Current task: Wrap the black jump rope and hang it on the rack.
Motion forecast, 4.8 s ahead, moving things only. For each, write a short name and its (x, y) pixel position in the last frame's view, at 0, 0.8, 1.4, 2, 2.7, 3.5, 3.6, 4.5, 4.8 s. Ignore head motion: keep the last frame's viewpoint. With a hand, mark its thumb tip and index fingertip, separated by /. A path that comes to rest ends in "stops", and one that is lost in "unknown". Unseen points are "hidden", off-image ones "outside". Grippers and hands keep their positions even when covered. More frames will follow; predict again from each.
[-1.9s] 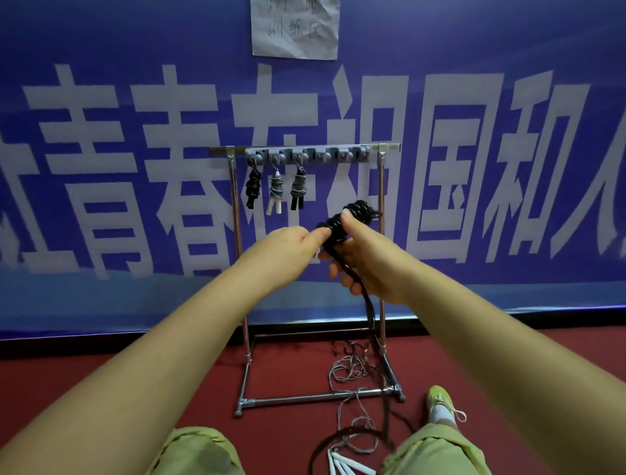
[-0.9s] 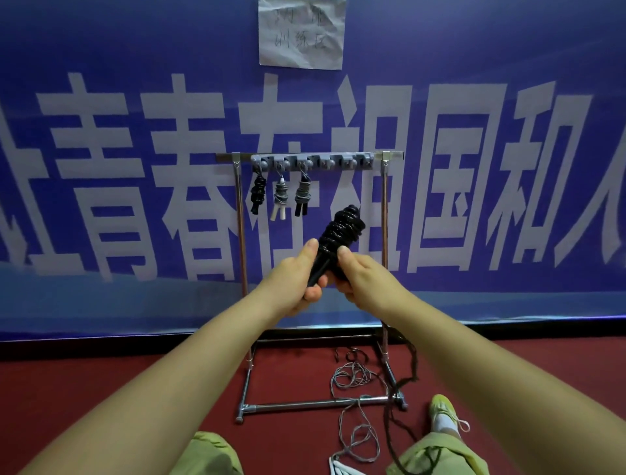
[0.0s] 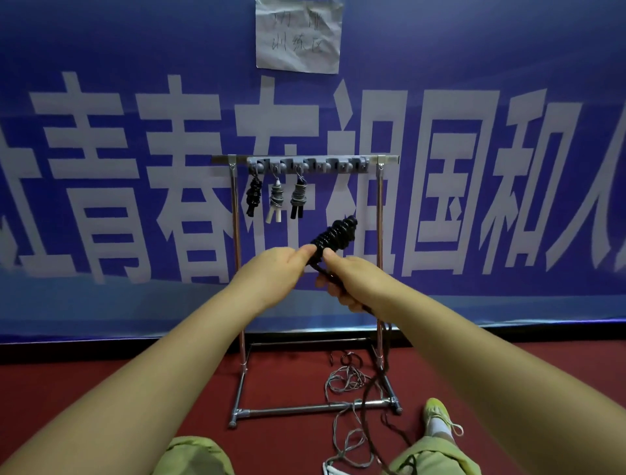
black jump rope: (331, 242) (335, 244) (316, 252) (316, 251) (313, 247) (329, 248) (329, 250) (339, 253) (335, 269)
left hand: (311, 241)/(300, 275) (300, 238)/(350, 291) (298, 239)/(309, 291) (314, 261)/(288, 269) (288, 236)/(300, 290) (325, 267)/(307, 280) (319, 246)/(331, 289) (327, 256)/(323, 299) (325, 277)/(305, 300)
right hand: (322, 246)/(319, 287) (336, 252)/(329, 266) (316, 258)/(318, 290) (316, 240)/(313, 285) (320, 246)/(316, 279) (324, 246)/(324, 276) (333, 249)/(328, 270) (337, 254)/(328, 292) (332, 274)/(339, 316)

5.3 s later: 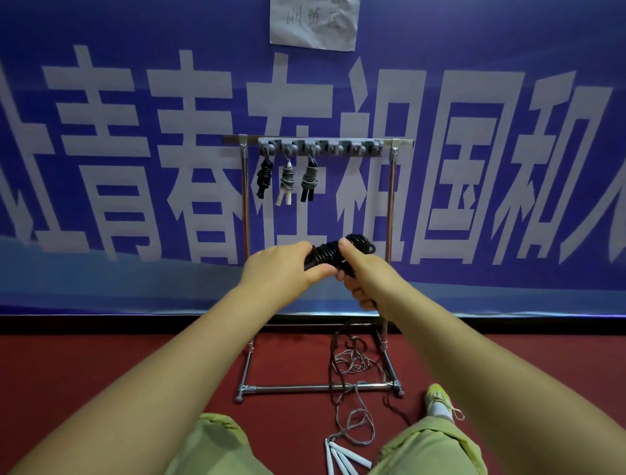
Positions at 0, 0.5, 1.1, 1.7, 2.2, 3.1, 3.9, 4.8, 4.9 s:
black jump rope: (335, 254) (345, 225) (344, 227) (344, 244) (345, 260) (342, 268) (344, 282) (333, 305) (335, 303)
left hand: (335, 261)/(307, 261) (342, 226)/(365, 266) (346, 240)/(341, 269) (345, 264)/(319, 261) (347, 262)/(365, 309) (350, 290)/(317, 298) (337, 278)/(347, 300) (338, 297)/(338, 326) (338, 292)/(341, 320)
right hand: (336, 240)/(338, 277) (351, 206)/(344, 251) (349, 215)/(350, 265) (346, 222)/(338, 270) (346, 242)/(342, 272) (355, 259)/(365, 282) (352, 274)/(367, 246) (347, 286)/(351, 292) (346, 277)/(350, 302)

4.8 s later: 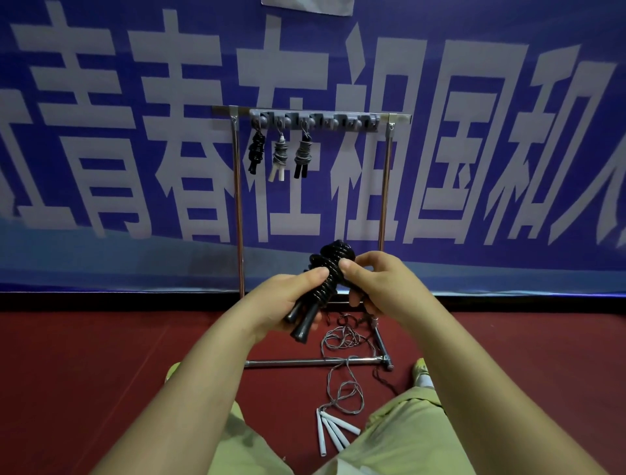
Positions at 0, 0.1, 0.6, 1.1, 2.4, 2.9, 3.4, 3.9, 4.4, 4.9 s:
black jump rope: (325, 277) (327, 275) (328, 268) (320, 276) (313, 276) (327, 278) (312, 278) (312, 292) (295, 284) (278, 282)
left hand: (330, 269)/(329, 298) (329, 264)/(332, 292) (335, 278)/(323, 281) (307, 245)/(344, 293) (292, 245)/(362, 289) (332, 268)/(326, 305) (322, 289)/(306, 286) (317, 294)/(314, 258) (309, 275)/(305, 257) (284, 269)/(286, 258)
right hand: (339, 258)/(343, 265) (339, 249)/(342, 275) (335, 251)/(350, 299) (336, 257)/(328, 276) (334, 250)/(332, 280) (336, 259)/(336, 290) (328, 270)/(329, 302) (321, 278)/(330, 306) (334, 269)/(342, 297) (353, 289)/(352, 282)

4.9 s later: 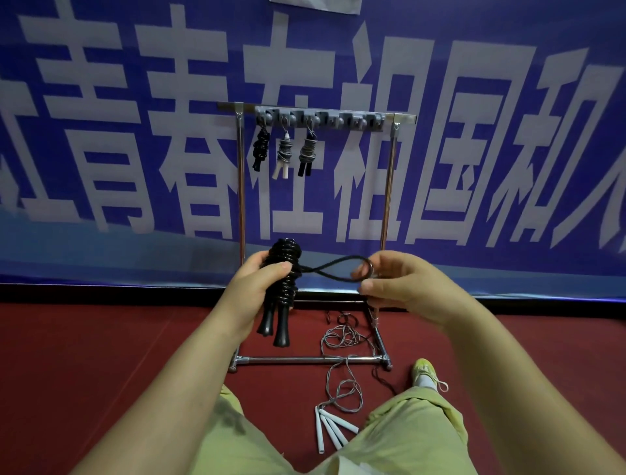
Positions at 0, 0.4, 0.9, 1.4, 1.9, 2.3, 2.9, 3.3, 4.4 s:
black jump rope: (283, 279) (289, 287) (294, 292) (306, 290) (315, 302) (338, 302) (315, 273) (314, 258) (312, 258)
left hand: (288, 266)/(291, 255) (301, 274)/(301, 261) (311, 286)/(309, 262) (320, 285)/(321, 266) (331, 291)/(335, 267) (337, 273)/(357, 266) (338, 270)/(332, 268) (334, 269)/(323, 252) (333, 258)/(329, 218)
right hand: (357, 287)/(356, 280) (346, 266)/(337, 241) (320, 251)/(300, 231) (332, 225)/(336, 206) (329, 237)/(329, 225) (349, 230)/(347, 217) (339, 246)/(335, 240) (346, 250)/(341, 243) (337, 234)/(330, 237)

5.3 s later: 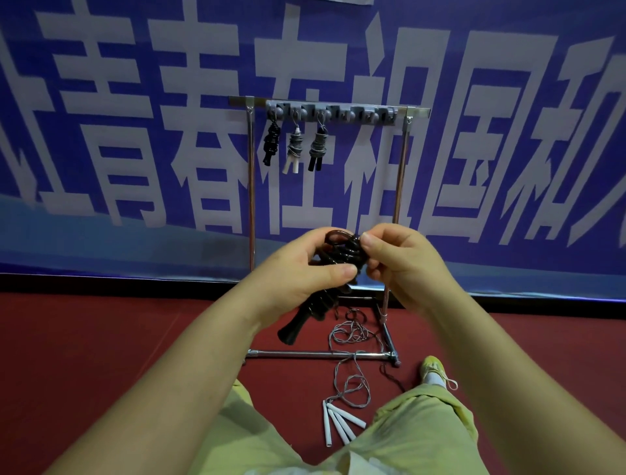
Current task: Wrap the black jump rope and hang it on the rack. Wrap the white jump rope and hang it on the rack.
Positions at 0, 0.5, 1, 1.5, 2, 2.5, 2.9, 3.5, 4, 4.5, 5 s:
black jump rope: (331, 279) (330, 288) (344, 237) (356, 184) (349, 145) (349, 136) (342, 146) (345, 161) hidden hidden hidden
white-handled jump rope with gray cord: (349, 389) (349, 389) (349, 389) (349, 389) (349, 389) (349, 389) (349, 389) (349, 389) (349, 389) (364, 470) (383, 469)
left hand: (356, 267)/(361, 237) (362, 279)/(321, 232) (352, 234)/(351, 243) (352, 161)/(365, 184) (337, 123)/(347, 137) (335, 90)/(341, 112) (330, 104)/(340, 123) (320, 257)/(321, 263) (309, 378)/(312, 377) (302, 412)/(305, 413) (306, 414)/(308, 415)
right hand: (354, 237)/(358, 252) (336, 243)/(339, 252) (353, 192)/(351, 198) (374, 153)/(358, 162) (356, 118)/(350, 122) (350, 114)/(347, 113) (343, 123)/(342, 126) (323, 266)/(328, 268) (335, 376)/(331, 383) (327, 421)/(342, 422) (355, 421)/(363, 428)

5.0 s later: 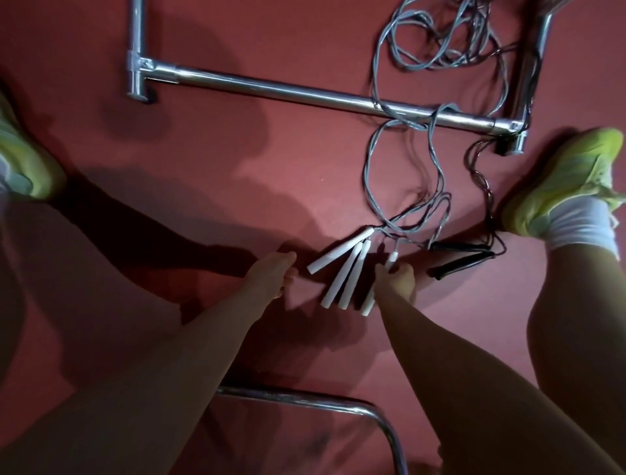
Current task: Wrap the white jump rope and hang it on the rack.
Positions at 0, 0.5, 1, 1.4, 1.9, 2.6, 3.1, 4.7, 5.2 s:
white-handled jump rope with gray cord: (389, 235) (401, 207) (553, 304) hidden hidden hidden hidden hidden hidden
left hand: (293, 255)/(296, 261) (323, 252)/(322, 256) (332, 212)/(347, 220) (544, 236)/(483, 262) unknown
right hand: (380, 261)/(388, 268) (370, 209)/(377, 205) (416, 176)/(404, 190) unknown

